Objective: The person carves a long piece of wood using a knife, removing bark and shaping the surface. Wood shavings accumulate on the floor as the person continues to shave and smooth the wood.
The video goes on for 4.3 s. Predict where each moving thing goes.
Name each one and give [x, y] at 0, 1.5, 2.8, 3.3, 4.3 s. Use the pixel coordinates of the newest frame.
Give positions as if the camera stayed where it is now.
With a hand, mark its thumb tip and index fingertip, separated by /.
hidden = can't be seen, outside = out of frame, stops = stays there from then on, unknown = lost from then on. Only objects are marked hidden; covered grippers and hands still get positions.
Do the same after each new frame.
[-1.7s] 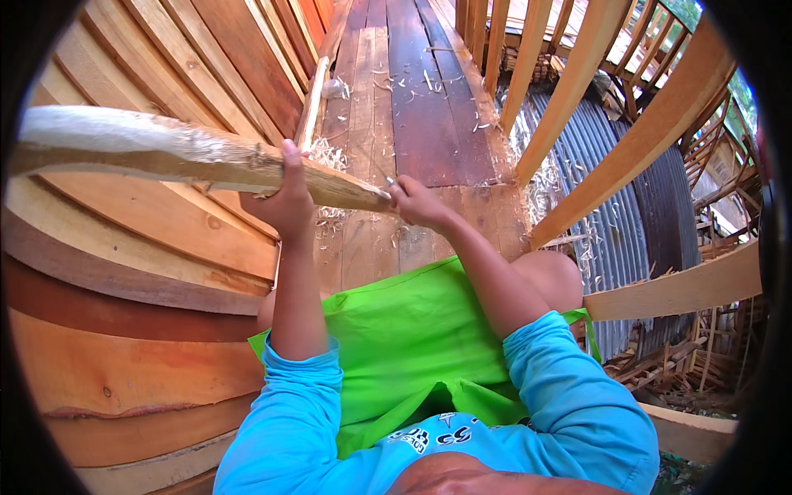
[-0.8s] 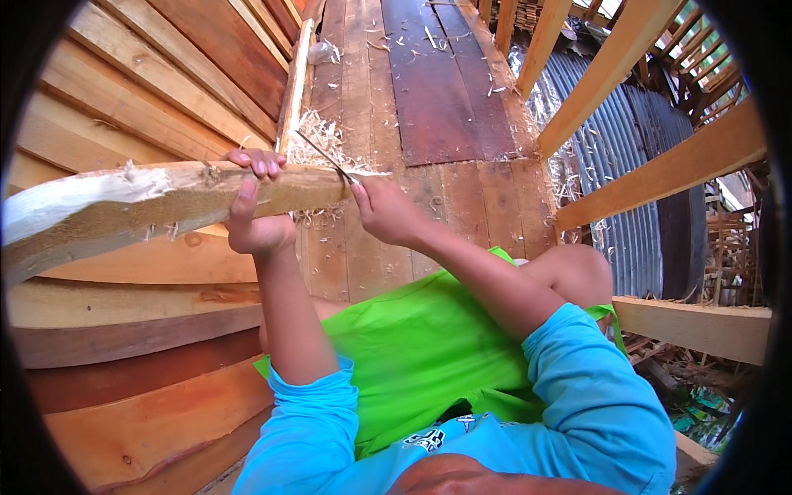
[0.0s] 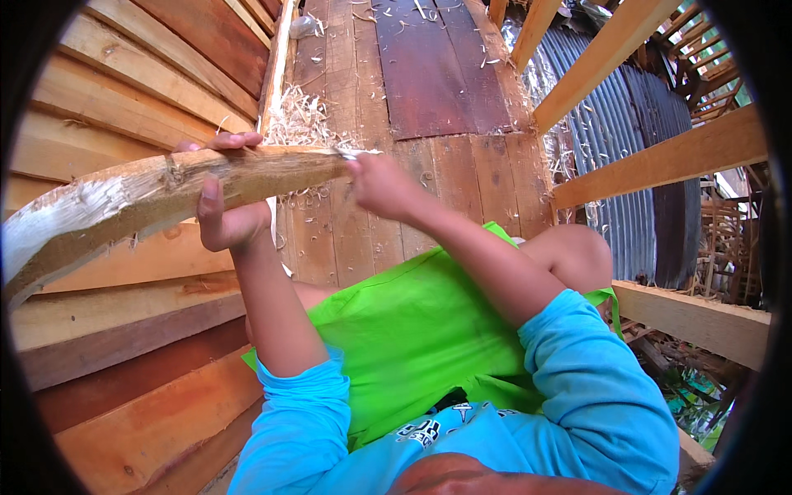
long carved wooden stick: [192, 181] [182, 217] [210, 189] [205, 196] [211, 193]
knife with dark handle: [343, 156] [344, 158] [384, 142] stops
left hand: [208, 192]/[196, 146] [218, 175]/[204, 184] [239, 150]/[229, 159] [235, 154]/[225, 164] [245, 151]/[234, 162]
right hand: [351, 164]/[359, 177] [349, 168]/[360, 175] [404, 141]/[403, 162] [402, 141]/[405, 168] [386, 140]/[391, 163]

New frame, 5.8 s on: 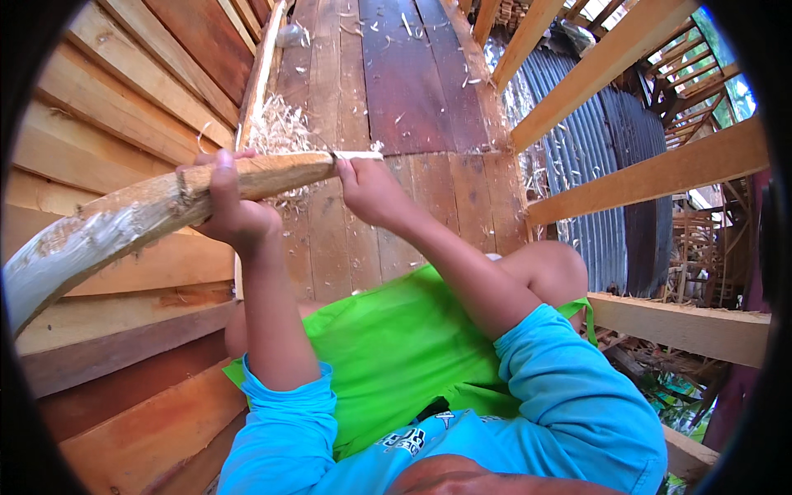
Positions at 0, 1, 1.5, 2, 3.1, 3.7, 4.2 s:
knife with dark handle: [335, 158] [368, 148] [362, 162] [353, 156] [358, 163] [380, 162] [373, 158]
left hand: [221, 156]/[207, 164] [217, 158]/[209, 164] [218, 162]/[206, 166] [239, 150]/[223, 163] [222, 150]/[214, 158] [231, 156]/[214, 162] [195, 155]/[194, 159]
right hand: [343, 161]/[347, 177] [375, 157]/[379, 173] [365, 163]/[374, 181] [363, 156]/[374, 175] [362, 164]/[372, 185] [383, 164]/[392, 182] [375, 164]/[382, 183]

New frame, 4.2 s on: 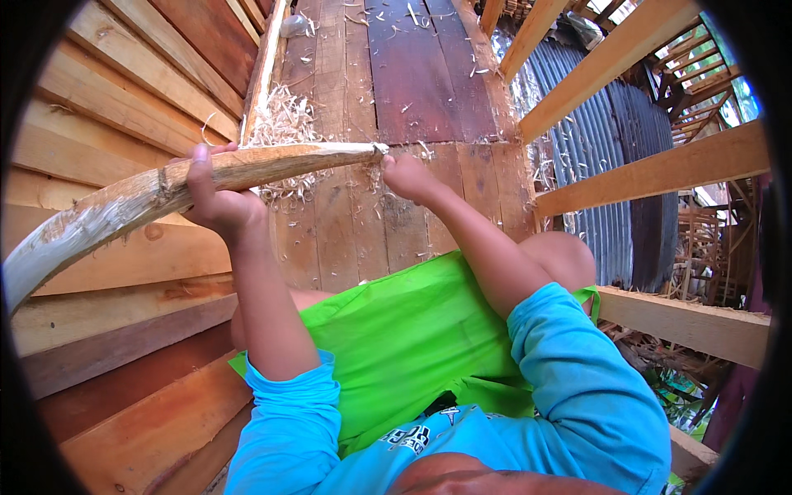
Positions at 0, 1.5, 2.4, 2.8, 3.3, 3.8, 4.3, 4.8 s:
long carved wooden stick: [183, 183] [188, 184] [177, 207] [156, 218] [141, 216] [119, 235] [104, 262] [97, 279]
knife with dark handle: [377, 151] [372, 139] [404, 126] [427, 106] [432, 140] [389, 209] [381, 213] [419, 175]
left hand: [198, 151]/[197, 155] [220, 149]/[214, 160] [202, 166]/[209, 178] [174, 179]/[172, 189] [158, 183]/[161, 191] [129, 204]/[133, 212] [109, 239]/[114, 240] [103, 259]/[102, 251]
right hand: [380, 158]/[387, 176] [378, 148]/[383, 169] [405, 120]/[422, 142] [427, 118]/[438, 141] [431, 145]/[438, 154] [394, 198]/[388, 190] [385, 216]/[384, 212] [422, 176]/[413, 173]

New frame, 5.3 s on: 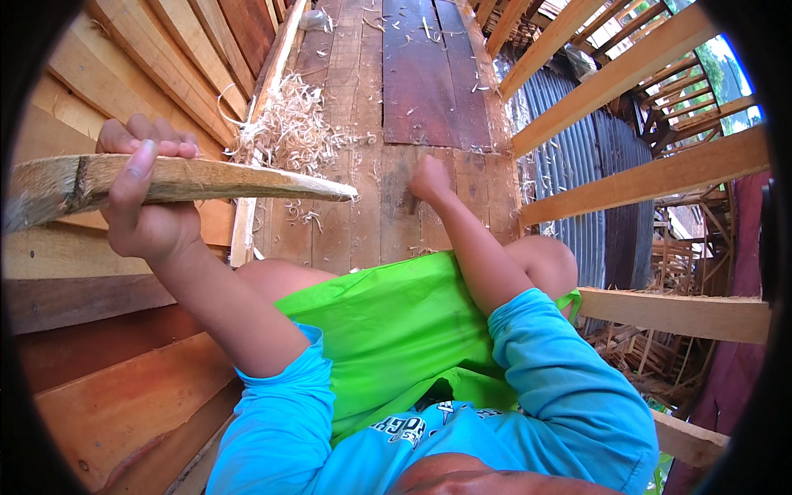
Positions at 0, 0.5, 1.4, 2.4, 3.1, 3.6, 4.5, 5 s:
long carved wooden stick: [118, 179] [123, 174] [116, 187] [96, 211] stops
knife with dark handle: [417, 192] [396, 197] [370, 202] [365, 185] [348, 218] [328, 217] [398, 145] [412, 146]
left hand: [138, 157]/[137, 155] [151, 154]/[144, 145] [138, 166]/[133, 157] [92, 176]/[96, 183] [96, 174]/[99, 170] [98, 170]/[101, 169] [100, 169]/[105, 177] [97, 171]/[102, 177]
right hand: [413, 171]/[420, 172] [393, 176]/[397, 175] [368, 187]/[374, 188] [380, 194]/[377, 188] [362, 210]/[359, 202] [348, 210]/[341, 205] [425, 153]/[411, 146] [434, 151]/[421, 142]

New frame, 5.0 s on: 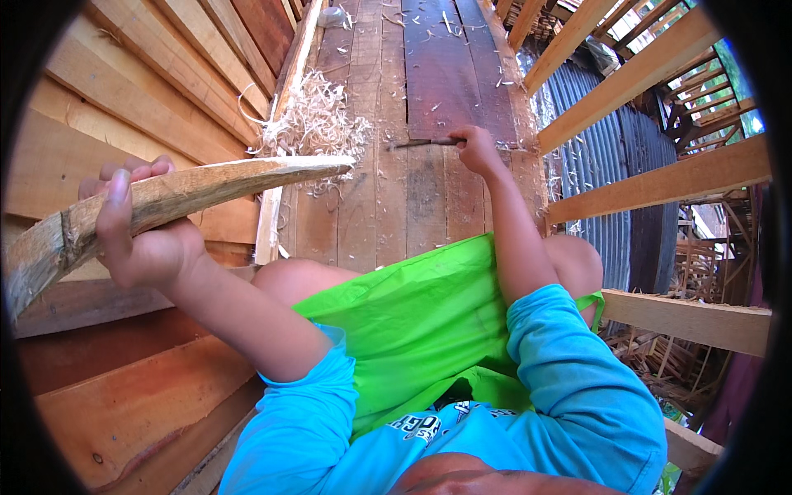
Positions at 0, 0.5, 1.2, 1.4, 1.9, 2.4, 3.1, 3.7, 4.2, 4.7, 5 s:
long carved wooden stick: [114, 213] [115, 211] [118, 207] [119, 207] [114, 208] [121, 203] [121, 202] [120, 200] [124, 197] stops
knife with dark handle: [439, 142] [434, 165] [435, 201] [431, 182] [441, 161] [458, 175] [474, 170] [410, 194] [433, 145] [456, 127] [470, 140]
left hand: [114, 177]/[120, 181] [114, 180]/[121, 178] [117, 180]/[125, 166] [117, 178]/[127, 169] [116, 181]/[130, 169] [113, 184]/[133, 167] [114, 181]/[137, 162] [116, 181]/[139, 163] [121, 174]/[136, 164] [127, 172]/[130, 176] [131, 168]/[131, 179]
right hand: [461, 147]/[448, 138] [458, 157]/[446, 148] [461, 192]/[443, 187] [460, 182]/[443, 174] [469, 166]/[453, 154] [479, 171]/[464, 160] [493, 169]/[484, 160] [441, 187]/[421, 179] [452, 164]/[439, 153] [455, 145]/[455, 132] [445, 158]/[451, 148]

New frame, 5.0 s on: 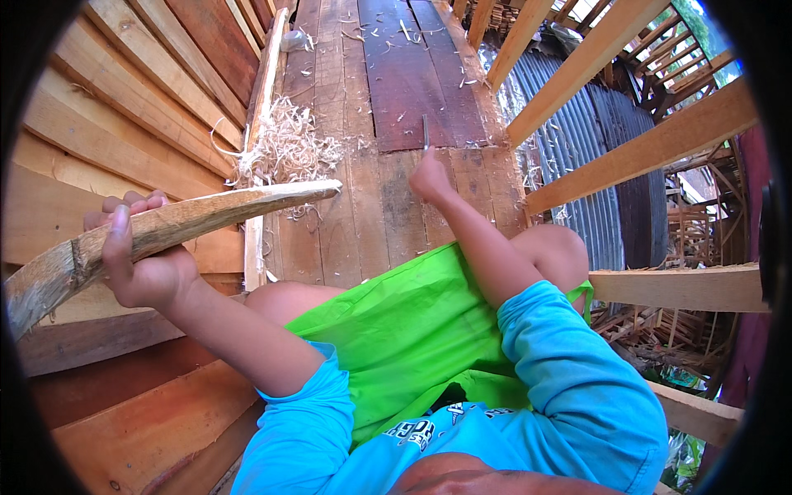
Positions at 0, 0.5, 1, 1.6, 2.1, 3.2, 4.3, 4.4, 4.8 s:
long carved wooden stick: [118, 239] [119, 236] [114, 244] [121, 227] [120, 234] [111, 263] [127, 221] [146, 198] [171, 159]
knife with dark handle: [427, 146] [393, 201] [431, 137] [425, 130] [425, 130] [425, 130] [425, 130] [448, 131] [451, 137]
pile of wood shavings: [290, 147] [290, 147] [290, 147] [290, 147] [274, 148] [248, 149] [268, 165] stops
left hand: [117, 214]/[118, 223] [120, 207]/[122, 220] [117, 215]/[118, 223] [129, 204]/[125, 209] [131, 205]/[130, 210] [114, 234]/[110, 237] [155, 185]/[147, 197] [182, 161]/[169, 174] [250, 134]/[230, 142]
right hand: [418, 166]/[423, 155] [387, 189]/[388, 170] [436, 157]/[446, 145] [358, 120]/[366, 106] [330, 156]/[338, 132] [282, 141]/[298, 126] [442, 147]/[451, 142] [459, 137]/[465, 136] [454, 139]/[458, 132]

